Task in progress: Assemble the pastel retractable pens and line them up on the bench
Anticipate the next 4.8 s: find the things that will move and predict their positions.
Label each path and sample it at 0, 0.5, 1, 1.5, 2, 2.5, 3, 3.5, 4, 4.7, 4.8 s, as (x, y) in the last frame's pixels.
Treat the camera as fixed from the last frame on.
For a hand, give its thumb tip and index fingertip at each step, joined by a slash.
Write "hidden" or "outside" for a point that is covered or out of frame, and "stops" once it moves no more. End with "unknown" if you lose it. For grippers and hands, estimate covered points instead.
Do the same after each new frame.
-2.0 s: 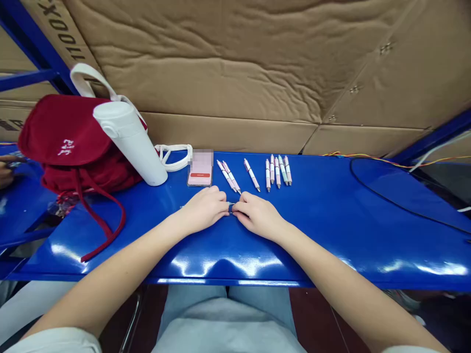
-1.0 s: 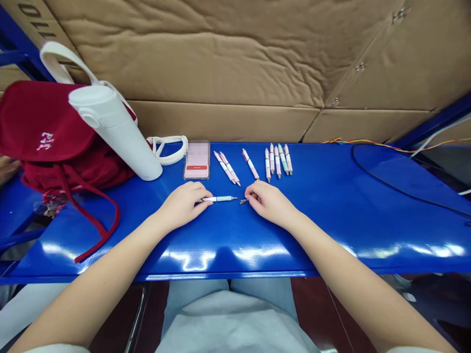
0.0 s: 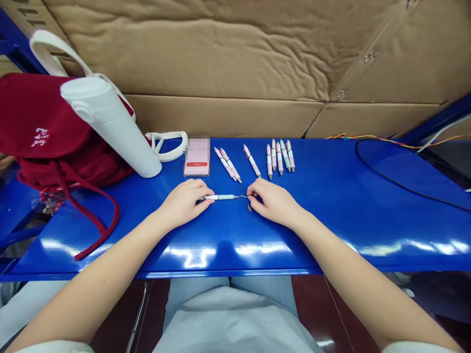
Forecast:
small metal pen tip cone: (249, 208) (249, 208) (249, 208) (249, 208) (246, 199) (243, 191) (239, 194) (240, 198) (242, 199) hidden hidden
right hand: (252, 199)/(250, 198) (252, 196)/(248, 197) (250, 195)/(246, 197) (244, 197)/(243, 194) (249, 205)/(240, 205) (245, 191)/(242, 191) (241, 196)/(240, 194) (242, 197)/(241, 203) (239, 203)/(240, 200) (238, 201)/(239, 205) (238, 206)/(241, 207)

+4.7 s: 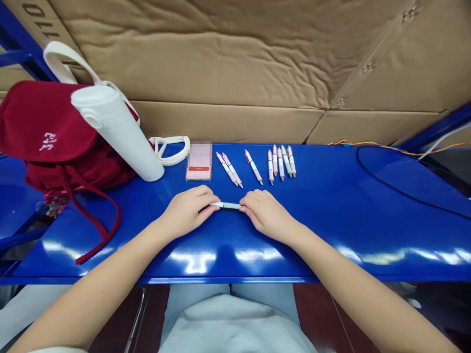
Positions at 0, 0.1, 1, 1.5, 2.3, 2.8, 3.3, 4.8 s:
mint green and white pen: (224, 205) (223, 206) (241, 173) stops
pink and white pen: (254, 168) (254, 168) (252, 168) (227, 207) (224, 206) (223, 206) (214, 200) (211, 201)
small metal pen tip cone: hidden hidden hidden hidden hidden (240, 206) (253, 198) (242, 210)
left hand: (217, 206)/(220, 204) (218, 207)/(220, 205) (215, 203)/(216, 191) (223, 210)/(226, 204) (220, 209)/(224, 205) (220, 210)/(223, 207) (213, 203)/(215, 198) (206, 204)/(207, 194)
right hand: (239, 207)/(240, 210) (239, 211)/(242, 213) (267, 178)/(269, 182) (238, 205)/(239, 216) (237, 209)/(237, 209) (242, 207)/(240, 209) (255, 200)/(250, 199) (248, 199)/(244, 200)

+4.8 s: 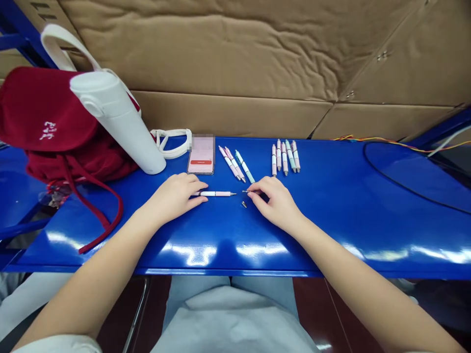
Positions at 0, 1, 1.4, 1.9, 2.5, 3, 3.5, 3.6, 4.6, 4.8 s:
pink and white pen: (214, 194) (220, 193) (221, 193) (224, 195) (223, 196) (224, 198) stops
small metal pen tip cone: (244, 204) (244, 204) (244, 204) (244, 204) (245, 195) (243, 197) (245, 194) (244, 193) (247, 196) (246, 198)
left hand: (208, 198)/(210, 187) (208, 196)/(210, 193) (209, 196)/(210, 194) (212, 198)/(214, 195) (210, 197)/(213, 195) (213, 199)/(215, 198) (212, 199)/(215, 197) (213, 198)/(216, 196) (214, 197)/(218, 194) (214, 197)/(219, 193)
right hand: (251, 192)/(247, 194) (253, 191)/(248, 193) (251, 192)/(247, 193) (244, 197)/(243, 192) (249, 196)/(249, 197) (245, 199)/(245, 199) (249, 196)/(244, 195) (249, 194)/(244, 195) (246, 199)/(244, 203) (247, 200)/(244, 208)

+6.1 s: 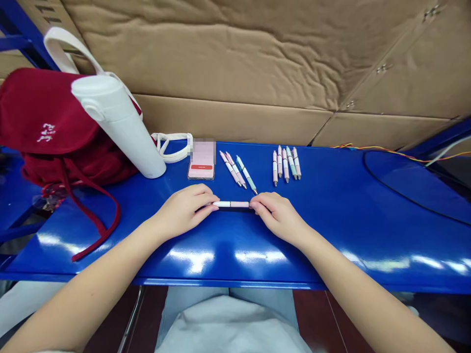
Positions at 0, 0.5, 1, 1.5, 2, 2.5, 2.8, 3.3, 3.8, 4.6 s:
pink and white pen: (230, 204) (231, 205) (231, 204) (230, 204) (231, 205) (259, 167) (255, 174) stops
pale pink and white pen: (275, 168) (275, 168) (275, 168) (275, 168) (275, 168) (275, 168) (275, 168) (256, 168) (230, 209) (229, 211)
left hand: (216, 206)/(219, 204) (216, 206)/(220, 202) (216, 206)/(220, 202) (216, 206)/(220, 202) (217, 206)/(219, 202) (216, 199)/(220, 175) (217, 202)/(221, 190) (217, 200)/(222, 183) (226, 212)/(227, 207) (225, 213)/(225, 210)
right hand: (251, 202)/(249, 210) (247, 211)/(246, 203) (248, 210)/(247, 201) (248, 209)/(248, 212) (246, 211)/(245, 214) (267, 187)/(272, 197) (270, 180)/(276, 185) (272, 181)/(272, 189) (246, 205)/(244, 213) (245, 213)/(245, 216)

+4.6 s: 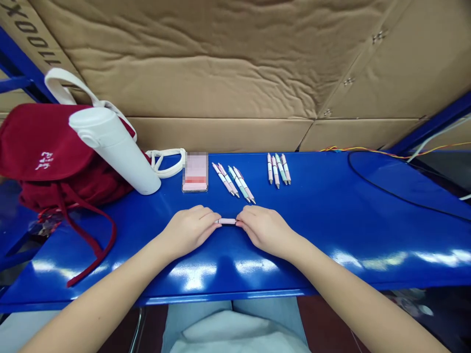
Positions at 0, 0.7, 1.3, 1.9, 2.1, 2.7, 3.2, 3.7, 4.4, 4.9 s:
pale pink and white pen: (222, 222) (222, 222) (218, 218) (218, 220) (218, 220) (202, 213) (172, 213) (172, 213) (201, 215) (208, 214)
small metal pen tip cone: hidden hidden hidden (235, 218) (234, 219) (242, 211) (228, 225) (236, 220) stops
tiny metal pen spring: hidden hidden hidden hidden hidden hidden hidden (222, 216) (236, 209) (233, 211)
left hand: (218, 224)/(219, 220) (218, 226)/(221, 225) (215, 222)/(219, 220) (216, 223)/(220, 221) (215, 222)/(220, 219) (205, 215)/(205, 211) (223, 227)/(224, 222) (217, 217)/(219, 217) (197, 217)/(199, 213) (203, 216)/(206, 213)
right hand: (238, 222)/(239, 225) (239, 220)/(237, 224) (234, 220)/(233, 218) (237, 215)/(237, 223) (235, 220)/(234, 220) (244, 213)/(243, 214) (230, 224)/(230, 224) (235, 224)/(233, 219) (242, 211)/(239, 213) (240, 213)/(238, 215)

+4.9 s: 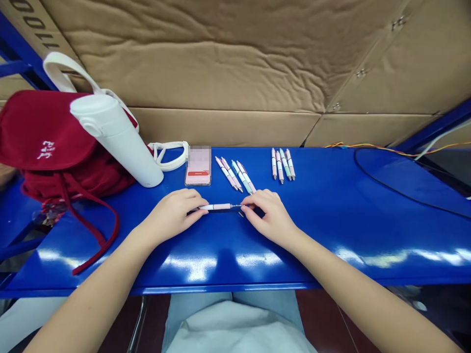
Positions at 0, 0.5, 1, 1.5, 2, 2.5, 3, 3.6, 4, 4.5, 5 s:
left hand: (207, 210)/(209, 207) (208, 212)/(212, 209) (208, 210)/(211, 206) (209, 212)/(212, 208) (211, 215)/(214, 211) stops
right hand: (244, 207)/(242, 209) (242, 208)/(239, 210) (239, 215)/(242, 205) (242, 211)/(241, 211) (241, 213)/(239, 214) (241, 214)/(238, 214) (242, 211)/(239, 213) (241, 211)/(239, 213) (239, 212)/(238, 213) (237, 214)/(236, 213) (238, 216)/(235, 209)

